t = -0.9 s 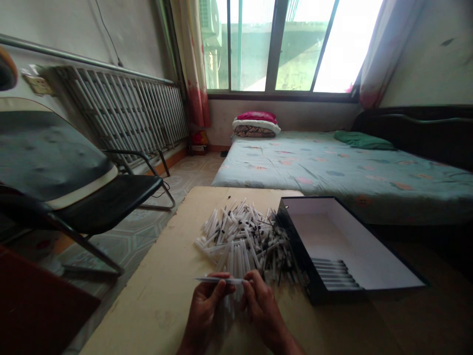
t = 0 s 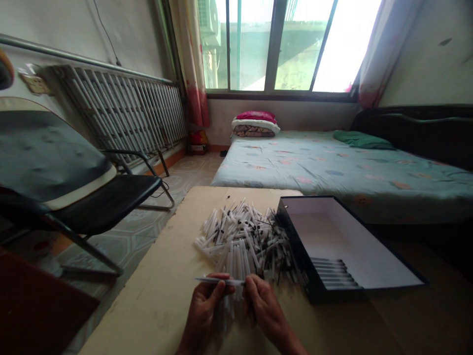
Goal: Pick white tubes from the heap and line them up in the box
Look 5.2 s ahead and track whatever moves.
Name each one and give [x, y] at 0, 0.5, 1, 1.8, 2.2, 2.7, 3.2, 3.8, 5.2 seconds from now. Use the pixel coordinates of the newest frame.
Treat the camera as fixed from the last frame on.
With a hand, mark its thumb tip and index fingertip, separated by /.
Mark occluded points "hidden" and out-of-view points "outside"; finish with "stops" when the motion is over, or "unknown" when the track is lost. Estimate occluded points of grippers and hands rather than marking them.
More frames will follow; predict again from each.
white pen tube: [222, 281] [223, 283] [265, 256] [288, 254] [292, 253] [284, 256] [260, 268] [241, 283] [241, 299]
left hand: [226, 283]/[226, 278] [228, 283]/[229, 279] [215, 276]/[213, 267] [220, 280]/[219, 261] [260, 244]/[264, 238] [258, 246]/[264, 250] [236, 257]/[235, 246] [227, 268]/[226, 269] [231, 277]/[238, 288]
right hand: [245, 277]/[246, 298] [248, 277]/[246, 296] [267, 274]/[262, 268] [284, 274]/[279, 266] [288, 273]/[282, 266] [285, 275]/[278, 269] [268, 286]/[262, 275] [254, 298]/[246, 289] unknown

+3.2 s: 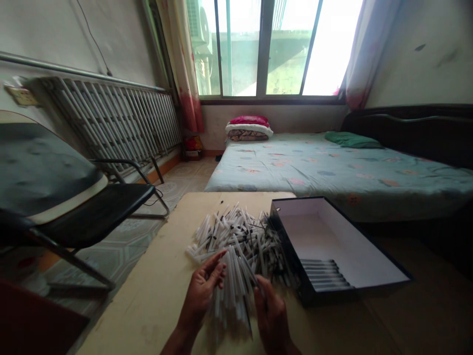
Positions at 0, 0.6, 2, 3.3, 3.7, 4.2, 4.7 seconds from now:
white pen tube: [251, 274] [231, 291] [227, 308] [242, 313] [308, 241] [311, 256] [318, 259]
left hand: [226, 265]/[226, 253] [217, 276]/[216, 277] [219, 285]/[227, 297] [228, 286]/[234, 295] [200, 286]/[202, 279] [195, 292]/[195, 285] [198, 292]/[198, 286]
right hand: [259, 292]/[253, 281] [244, 306]/[237, 297] unknown

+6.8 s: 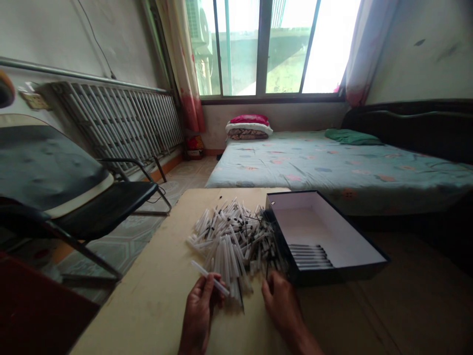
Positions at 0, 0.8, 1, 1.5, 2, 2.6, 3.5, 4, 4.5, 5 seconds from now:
white pen tube: [211, 278] [218, 278] [223, 282] [217, 285] [218, 283] [218, 282] [223, 287] stops
thin black ink refill: [267, 269] [246, 297] [240, 293] hidden hidden hidden hidden hidden hidden hidden
small black pen tip: hidden hidden hidden hidden hidden [259, 277] [249, 290] [249, 293] [248, 294] hidden
left hand: [215, 276]/[219, 278] [219, 272]/[218, 273] [229, 281]/[230, 281] [218, 285]/[218, 281] [221, 285]/[221, 280] [222, 284]/[221, 279] [230, 286]/[229, 283] [231, 289]/[231, 285] stops
right hand: [266, 280]/[265, 290] [263, 313]/[255, 316] [259, 306]/[249, 297] [274, 267]/[268, 269] [271, 260]/[267, 260] [261, 277]/[261, 280] [246, 293]/[251, 298] [252, 291]/[251, 308] [246, 296]/[245, 302] [247, 296]/[246, 311]

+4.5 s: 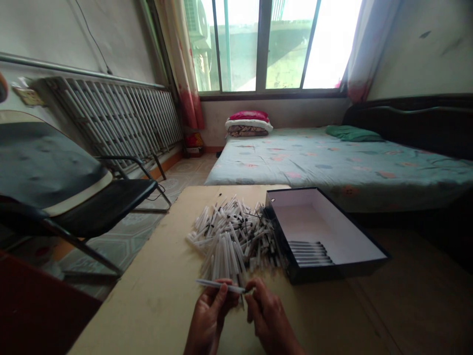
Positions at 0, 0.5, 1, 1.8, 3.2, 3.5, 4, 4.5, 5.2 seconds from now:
white pen tube: [221, 286] [222, 287] [223, 288] [224, 294] [266, 269] stops
left hand: [228, 287]/[229, 283] [229, 288]/[231, 284] [229, 288]/[231, 286] [239, 298]/[239, 297] [239, 230]/[242, 231] [238, 231]/[241, 232] [238, 232]/[240, 234] [256, 269]/[253, 261] [249, 264]/[254, 265]
right hand: [246, 294]/[245, 299] [247, 293]/[246, 307] [245, 294]/[247, 313] [241, 306]/[240, 292] [269, 287]/[262, 291] stops

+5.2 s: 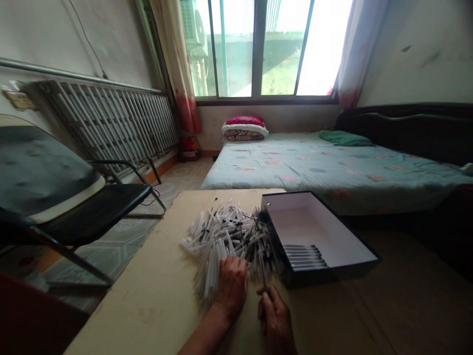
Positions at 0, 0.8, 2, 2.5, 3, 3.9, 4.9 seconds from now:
white pen tube: [263, 273] [238, 292] [232, 298] [236, 289] [296, 237] [296, 244] [294, 244]
left hand: [245, 270]/[250, 271] [221, 270]/[221, 268] [219, 275]/[228, 286] [218, 279]/[227, 271] [187, 289]/[188, 281] [191, 287]/[192, 282] [191, 286]/[194, 283]
right hand: [265, 292]/[258, 297] [249, 307]/[245, 319] [242, 319]/[235, 320] [258, 301]/[252, 315] [308, 234]/[303, 237] [289, 223]/[282, 221] [286, 237]/[286, 236]

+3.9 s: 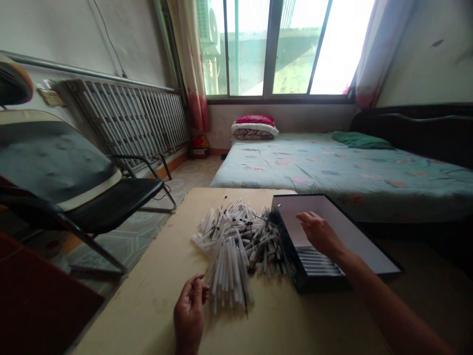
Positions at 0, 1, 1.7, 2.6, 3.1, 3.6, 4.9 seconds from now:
white pen tube: hidden hidden [216, 288] [214, 287] [214, 279] [213, 279] [216, 286]
thin black ink refill: hidden hidden hidden [258, 248] [265, 267] [242, 291] hidden
left hand: [203, 280]/[204, 276] [204, 280]/[205, 277] [213, 290]/[213, 282] [220, 287]/[224, 288] [213, 276]/[214, 275] [211, 278]/[211, 275] [219, 288]/[218, 283]
right hand: [303, 226]/[295, 222] [297, 239]/[297, 238] [253, 289]/[254, 293] [255, 252]/[257, 247] [269, 274]/[263, 271] [268, 305]/[260, 305] [256, 272]/[254, 273]

